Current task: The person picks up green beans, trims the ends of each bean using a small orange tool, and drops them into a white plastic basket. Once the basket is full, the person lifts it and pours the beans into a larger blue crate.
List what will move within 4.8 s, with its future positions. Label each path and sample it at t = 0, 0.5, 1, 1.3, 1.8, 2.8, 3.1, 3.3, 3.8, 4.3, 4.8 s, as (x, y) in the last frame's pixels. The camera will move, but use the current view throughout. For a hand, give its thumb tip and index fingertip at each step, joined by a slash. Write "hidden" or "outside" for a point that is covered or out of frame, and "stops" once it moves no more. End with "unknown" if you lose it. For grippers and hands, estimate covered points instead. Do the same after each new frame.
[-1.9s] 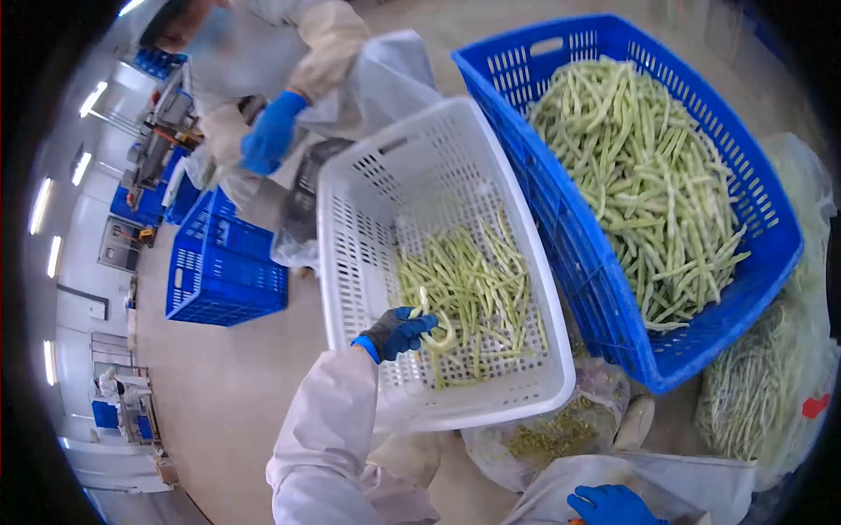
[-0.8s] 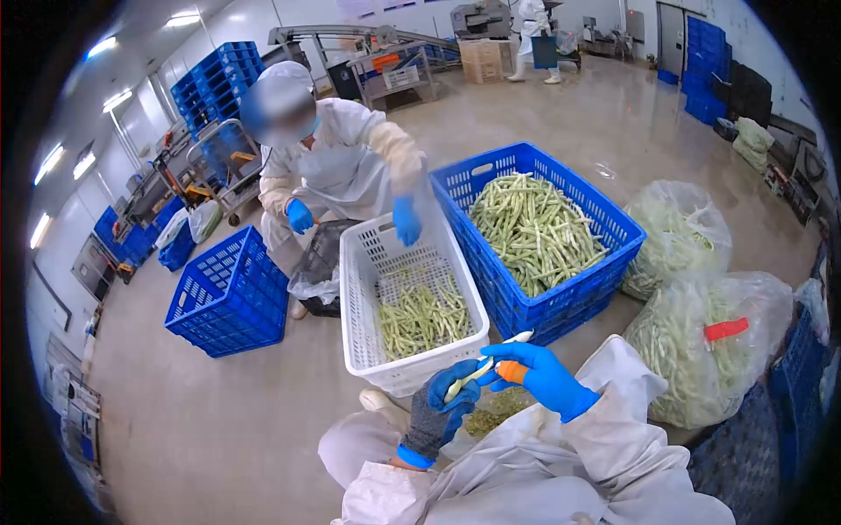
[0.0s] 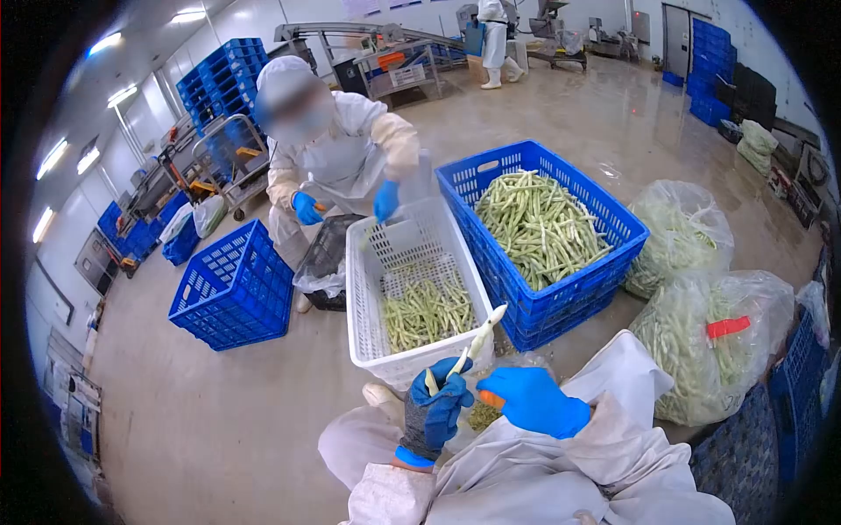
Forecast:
small orange trimming tool: (490, 398) (517, 391) (513, 382) (535, 332) (510, 393) (507, 396) (508, 403) (508, 388) (585, 364) (501, 384) (516, 408)
a couple of green beans: (467, 354) (477, 399) (491, 402) (491, 415) (467, 376) (483, 399) (495, 419) (493, 416) (397, 376) (454, 384) (459, 388)
left hand: (459, 383)/(462, 366) (482, 398)/(494, 381) (502, 414)/(502, 385) (499, 431)/(501, 400) (465, 378)/(472, 385) (481, 403)/(482, 384) (479, 415)/(482, 396) (469, 411)/(472, 395) (376, 379)/(370, 366) (440, 399)/(437, 383) (467, 398)/(473, 384)
right hand: (492, 396)/(482, 388) (509, 393)/(500, 382) (502, 385)/(495, 382) (530, 334)/(524, 326) (502, 396)/(492, 373) (502, 396)/(491, 389) (497, 406)/(486, 408) (497, 391)/(488, 390) (584, 364)/(578, 346) (494, 382)/(486, 366) (511, 396)/(497, 382)

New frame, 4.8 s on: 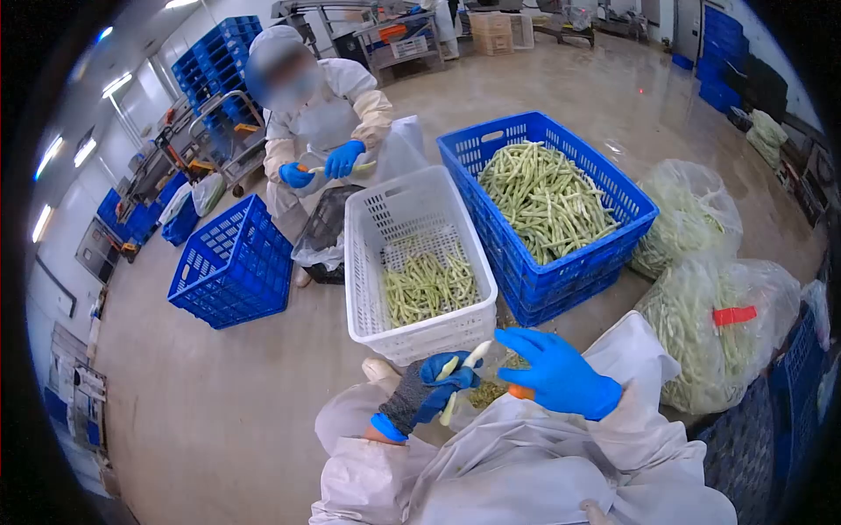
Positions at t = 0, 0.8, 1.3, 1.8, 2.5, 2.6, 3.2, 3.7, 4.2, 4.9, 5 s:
small orange trimming tool: (520, 391) (566, 359) (588, 342) (551, 375) (520, 342) (517, 343) (526, 339) (514, 354) (523, 347) (526, 385) (528, 382)
a couple of green beans: (460, 367) (477, 376) (387, 337) (492, 175) (499, 329) (496, 331) (494, 328) (469, 321) (478, 328) (489, 361) (491, 364)
left hand: (468, 379)/(475, 363) (473, 387)/(472, 366) (374, 331)/(375, 321) (514, 178)/(499, 157) (500, 342)/(507, 314) (494, 343)/(501, 316) (498, 346)/(503, 316) (445, 307)/(451, 277) (481, 324)/(495, 324) (486, 358)/(505, 364) (485, 362)/(503, 368)
right hand: (515, 378)/(500, 363) (518, 374)/(505, 362) (582, 340)/(571, 340) (550, 367)/(542, 346) (528, 345)/(501, 320) (525, 348)/(498, 321) (519, 340)/(507, 325) (506, 350)/(504, 332) (517, 343)/(512, 327) (522, 389)/(509, 373) (525, 385)/(511, 371)

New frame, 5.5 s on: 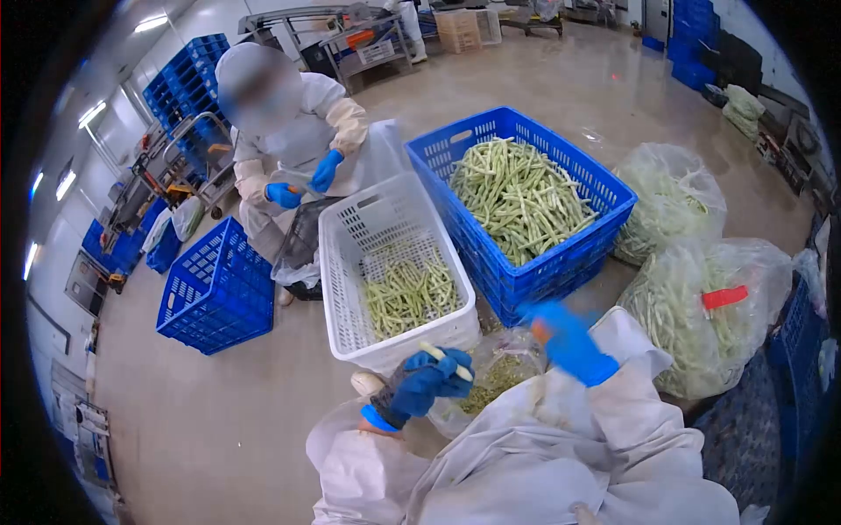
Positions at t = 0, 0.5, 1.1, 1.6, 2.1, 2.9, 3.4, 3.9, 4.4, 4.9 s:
small orange trimming tool: (541, 332) (527, 372) (504, 377) hidden hidden hidden hidden (507, 365) (497, 307) (593, 276)
handful of green beans: hidden hidden hidden hidden hidden (379, 323) (387, 299) (404, 251) (472, 357) (408, 410)
left hand: (452, 365)/(468, 364) (442, 208)/(445, 214) (412, 305)/(410, 311) (406, 289)/(406, 276) (383, 337)/(381, 338) (384, 319)/(383, 320) unknown
right hand: (546, 330)/(528, 317) (530, 375)/(515, 363) (505, 374)/(500, 369) stops

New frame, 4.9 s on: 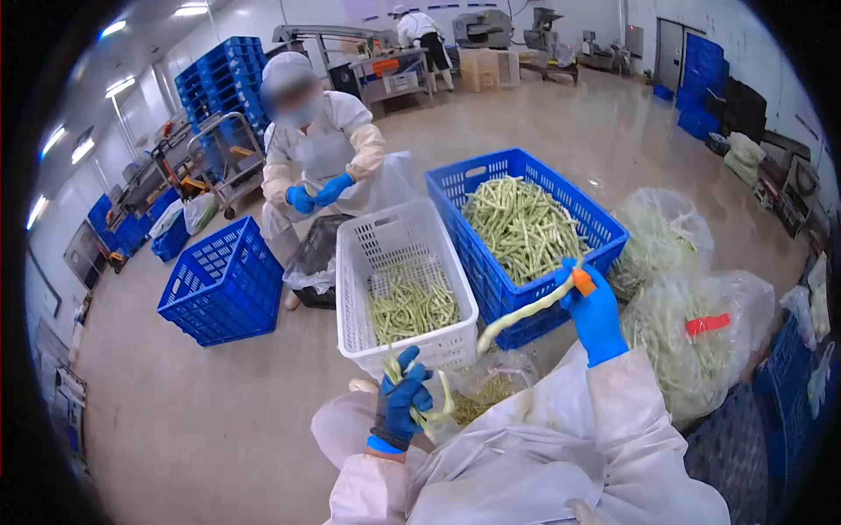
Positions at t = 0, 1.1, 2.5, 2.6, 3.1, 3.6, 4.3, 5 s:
small orange trimming tool: (582, 281) (498, 345) (533, 363) (589, 333) (471, 365) (478, 368) (488, 365) (482, 383)
handful of green beans: (418, 391) (441, 351) (383, 355) (344, 355) (382, 350) (452, 358) (466, 365) (411, 368)
left hand: (418, 373)/(421, 354) (455, 362)/(458, 338) (355, 338)/(364, 330) (319, 343)/(328, 333) (344, 342)/(353, 331) (463, 372)/(458, 347) (469, 367)/(463, 355) (389, 343)/(395, 340)
right hand: (576, 273)/(565, 266) (504, 341)/(473, 314) (529, 362)/(519, 360) (579, 332)/(569, 329) (467, 368)/(458, 358) (480, 369)/(472, 363) (482, 361)/(474, 358) (483, 371)/(476, 351)

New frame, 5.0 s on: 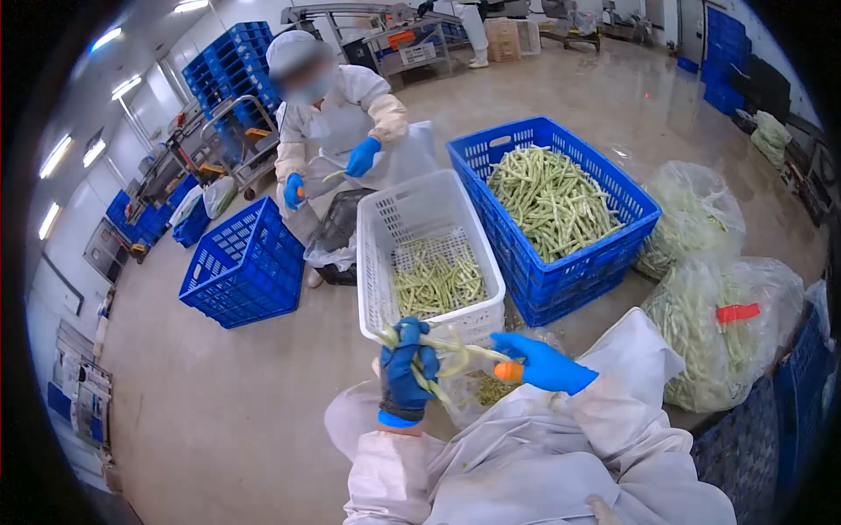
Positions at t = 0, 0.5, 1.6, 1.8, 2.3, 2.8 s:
small orange trimming tool: (507, 371) (499, 329) (500, 360) (506, 353) (602, 308) (504, 364)
handful of green beans: (431, 356) (443, 359) (473, 361) (464, 359) (356, 349) (435, 348)
left hand: (407, 330)/(414, 327) (459, 364)/(455, 313) (478, 372)/(475, 345) (476, 369)/(475, 343) (362, 335)/(362, 322) (446, 348)/(440, 331)
right hand: (508, 359)/(502, 337) (502, 323)/(485, 304) (491, 357)/(483, 353) (496, 351)/(485, 352) (591, 305)/(580, 303) (507, 351)/(500, 326)

